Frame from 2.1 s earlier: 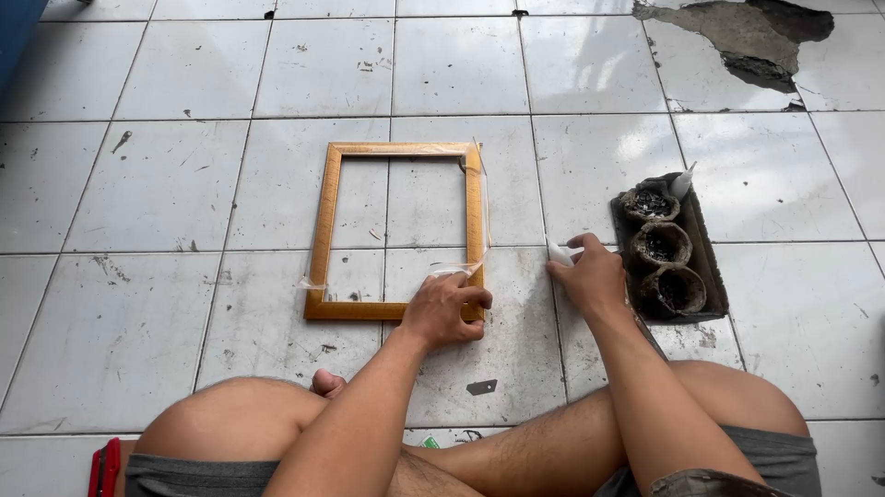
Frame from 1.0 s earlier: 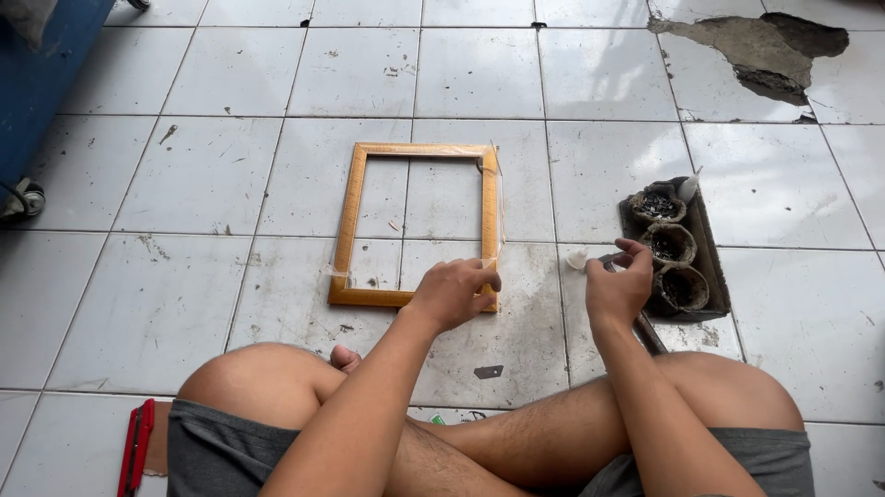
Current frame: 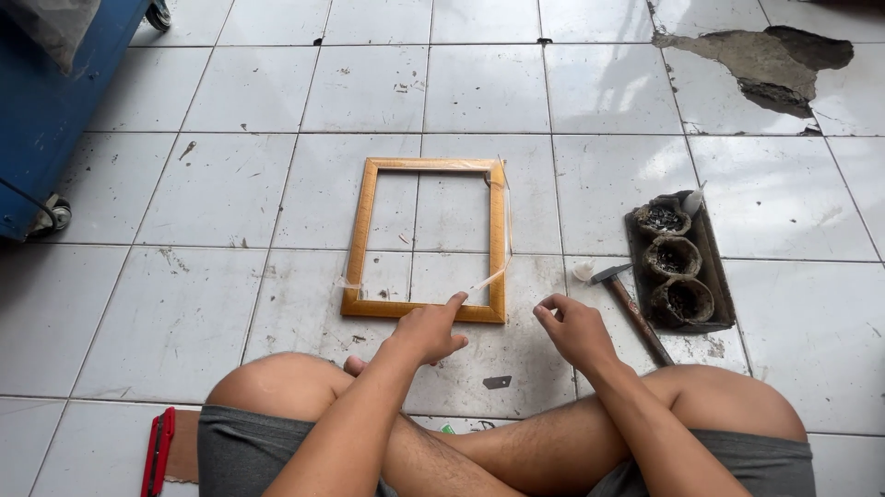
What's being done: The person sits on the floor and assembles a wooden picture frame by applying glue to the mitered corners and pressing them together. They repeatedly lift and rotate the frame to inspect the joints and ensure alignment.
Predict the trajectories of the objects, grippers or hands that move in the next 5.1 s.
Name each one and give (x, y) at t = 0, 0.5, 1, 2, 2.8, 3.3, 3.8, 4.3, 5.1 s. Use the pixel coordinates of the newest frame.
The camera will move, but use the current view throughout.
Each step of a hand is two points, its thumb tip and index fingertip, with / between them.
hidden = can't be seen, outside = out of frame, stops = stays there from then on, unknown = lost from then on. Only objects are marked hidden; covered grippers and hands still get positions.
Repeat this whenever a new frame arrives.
gold wooden picture frame: (429, 237) (428, 239) (427, 238) (425, 245) (404, 217) (407, 226) (424, 242) stops
clear plastic wrapping strip: hidden hidden hidden hidden hidden (478, 205) (498, 223) stops
clear plastic wrapping strip: hidden hidden hidden (494, 292) (447, 274) (449, 291) (396, 328) (394, 330) (434, 352)
left hand: (464, 340)/(461, 299) (462, 330)/(451, 296) (451, 321)/(440, 311) (452, 311)/(470, 285) (449, 270)/(439, 249) (431, 298)/(430, 272) (480, 324)/(471, 311) (483, 303)/(485, 305) (463, 347)/(449, 333)
right hand: (543, 308)/(542, 309) (540, 308)/(540, 312) (538, 314)/(539, 318) (464, 197)/(458, 172) (472, 217)/(483, 201) (510, 273)/(508, 276) (518, 290)/(529, 311) (519, 289)/(529, 304) (514, 322)/(522, 307)

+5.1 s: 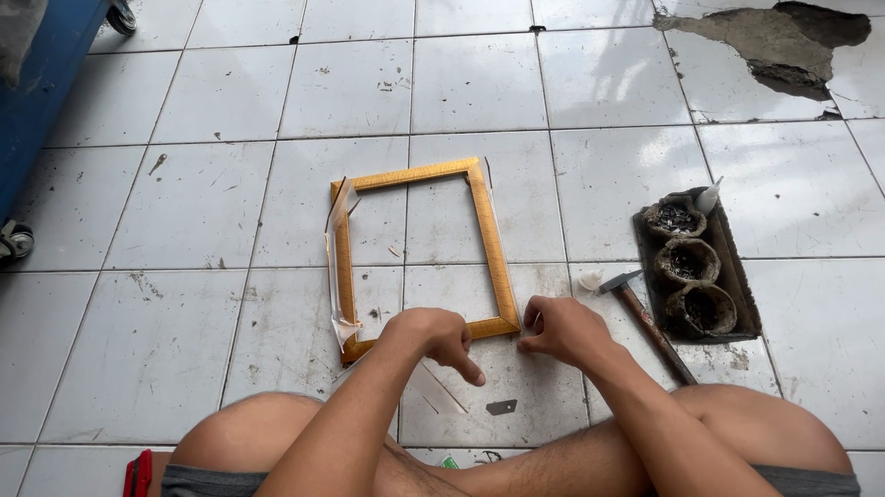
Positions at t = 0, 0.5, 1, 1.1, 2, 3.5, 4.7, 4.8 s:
clear plastic wrapping strip: (501, 232) (501, 233) (501, 232) (499, 236) (504, 250) (504, 261) (481, 246) (485, 247)
clear plastic wrapping strip: (436, 382) (377, 364) stops
left hand: (467, 379)/(451, 363) (476, 339)/(476, 312) (479, 338)/(482, 309) (475, 339)/(480, 313) (476, 349)/(484, 327) (490, 341)/(487, 319) (472, 335)/(465, 323) (468, 330)/(467, 319)
right hand: (523, 346)/(530, 328) (530, 326)/(526, 324) (528, 308)/(525, 312) (525, 308)/(522, 312) (520, 304)/(521, 305) (517, 301)/(535, 332) (486, 334)/(489, 337) (484, 336)/(489, 339)

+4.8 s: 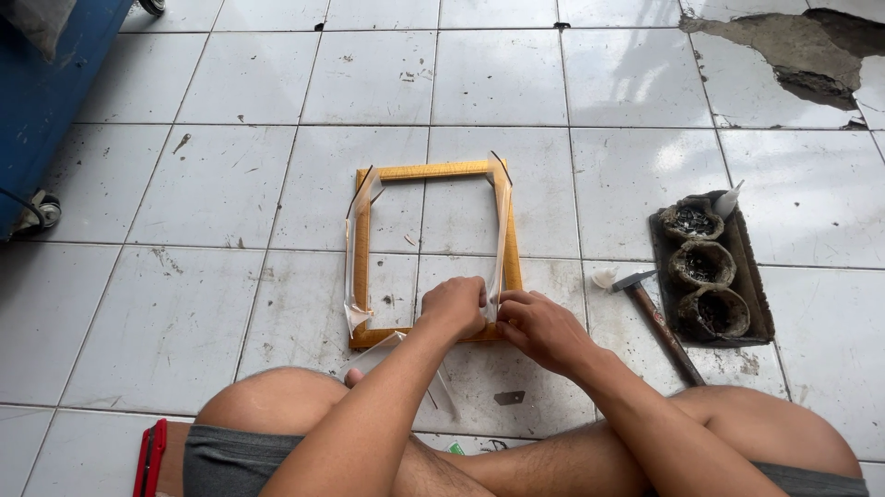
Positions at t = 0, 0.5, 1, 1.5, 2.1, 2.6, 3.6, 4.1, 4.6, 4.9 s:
clear plastic wrapping strip: (501, 237) (487, 228) (248, 151) (338, 152) stops
left hand: (479, 320)/(478, 308) (460, 252)/(466, 250) (360, 204)/(309, 220) (512, 352)/(494, 330) (514, 342)/(503, 329) (517, 344)/(503, 330) (516, 342)/(528, 304) (517, 341)/(526, 315) stops
right hand: (496, 325)/(500, 328) (511, 301)/(508, 304) (532, 289)/(535, 300) (525, 307)/(534, 336) (520, 309)/(532, 333) (521, 309)/(532, 335) (519, 316)/(532, 337) (521, 334)/(531, 347) (532, 343)/(533, 348) (538, 340)/(534, 352)

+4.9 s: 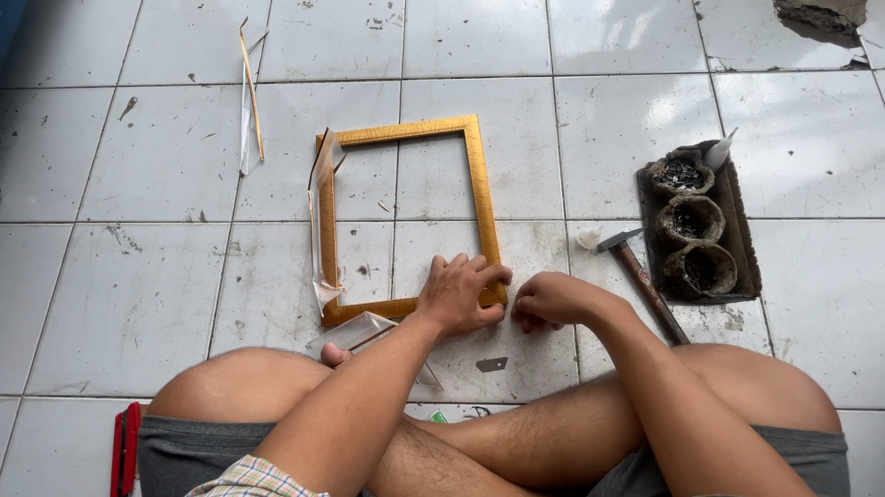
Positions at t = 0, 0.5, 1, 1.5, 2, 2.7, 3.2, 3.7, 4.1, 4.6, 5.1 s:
small white glue bottle: (588, 239) (588, 239) (588, 239) (588, 239) (550, 264) (522, 315) (522, 315) (521, 314) (522, 312) (541, 295) (574, 236)
right hand: (520, 305)/(516, 317) (511, 297)/(511, 314) (514, 298)/(519, 314) (611, 257)/(629, 224) (538, 278)/(548, 282) (529, 336)/(540, 327) (527, 335)/(538, 326) (526, 333)/(538, 324) (526, 333)/(540, 324) (541, 313)/(553, 306) (572, 250)/(575, 224)

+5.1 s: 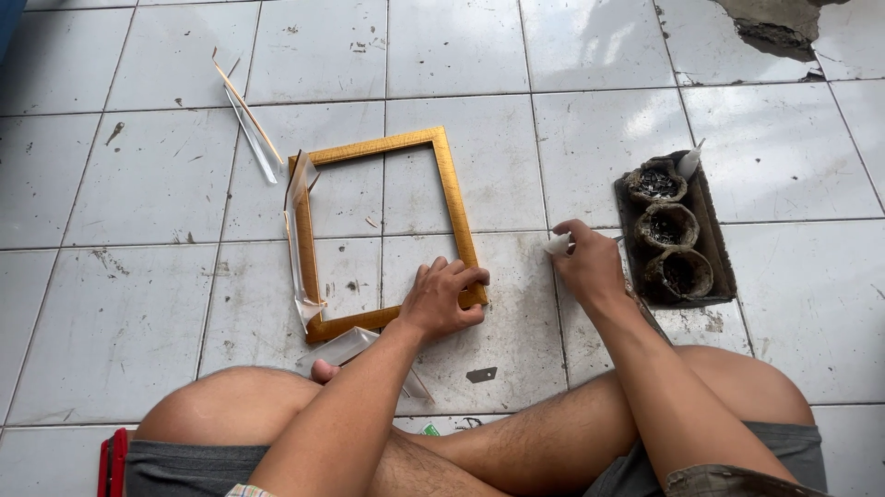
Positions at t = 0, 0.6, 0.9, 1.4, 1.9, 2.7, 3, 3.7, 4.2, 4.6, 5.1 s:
gold wooden picture frame: (382, 232) (384, 230) (384, 231) (384, 229) (383, 232) (377, 231) (375, 241) (368, 247) (381, 232) (429, 224) (455, 222)
small white glue bottle: (559, 246) (549, 270) (549, 270) (549, 270) (549, 270) (546, 272) (580, 234) (573, 250) stops
left hand: (477, 309)/(487, 284) (482, 310)/(489, 285) (480, 309)/(489, 284) (480, 307)/(489, 284) (481, 303)/(486, 291) (503, 281)/(487, 289) (509, 258)/(498, 271) (424, 318)/(423, 302) (414, 311)/(428, 287) (425, 310)/(447, 292) (439, 297)/(423, 308)
right hand: (557, 260)/(559, 234) (492, 309)/(501, 291) (510, 277)/(509, 273) (507, 276)/(506, 306) (605, 208)/(588, 261) (540, 281)/(532, 267) (570, 242)/(578, 214) (618, 237)/(607, 243) (541, 269)/(523, 294) (529, 260)/(530, 261) (524, 252)/(508, 264)

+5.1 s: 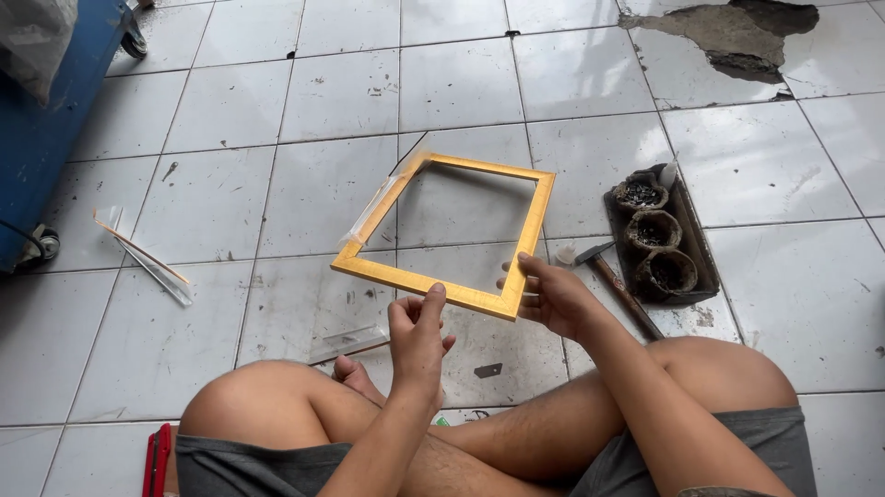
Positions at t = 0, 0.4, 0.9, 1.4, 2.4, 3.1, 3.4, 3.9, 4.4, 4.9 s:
gold wooden picture frame: (454, 228) (458, 227) (474, 164) (542, 125) (580, 144) (575, 169) (575, 174) (575, 185) (573, 186) (604, 206)
left hand: (440, 288)/(429, 302) (466, 289)/(449, 293) (456, 268)/(440, 258) (470, 285)/(417, 201) (478, 297)/(460, 263) (471, 294)/(456, 273) (473, 290)/(456, 272) (477, 286)/(458, 275) (471, 295)/(456, 278) (477, 300)/(462, 283)
right hand: (516, 255)/(504, 269) (507, 255)/(494, 275) (502, 269)/(492, 268) (499, 275)/(495, 267) (476, 295)/(470, 279) (472, 300)/(466, 294) (473, 300)/(470, 302) (473, 300)/(472, 304) (469, 309)/(466, 267) (596, 272)/(604, 234)

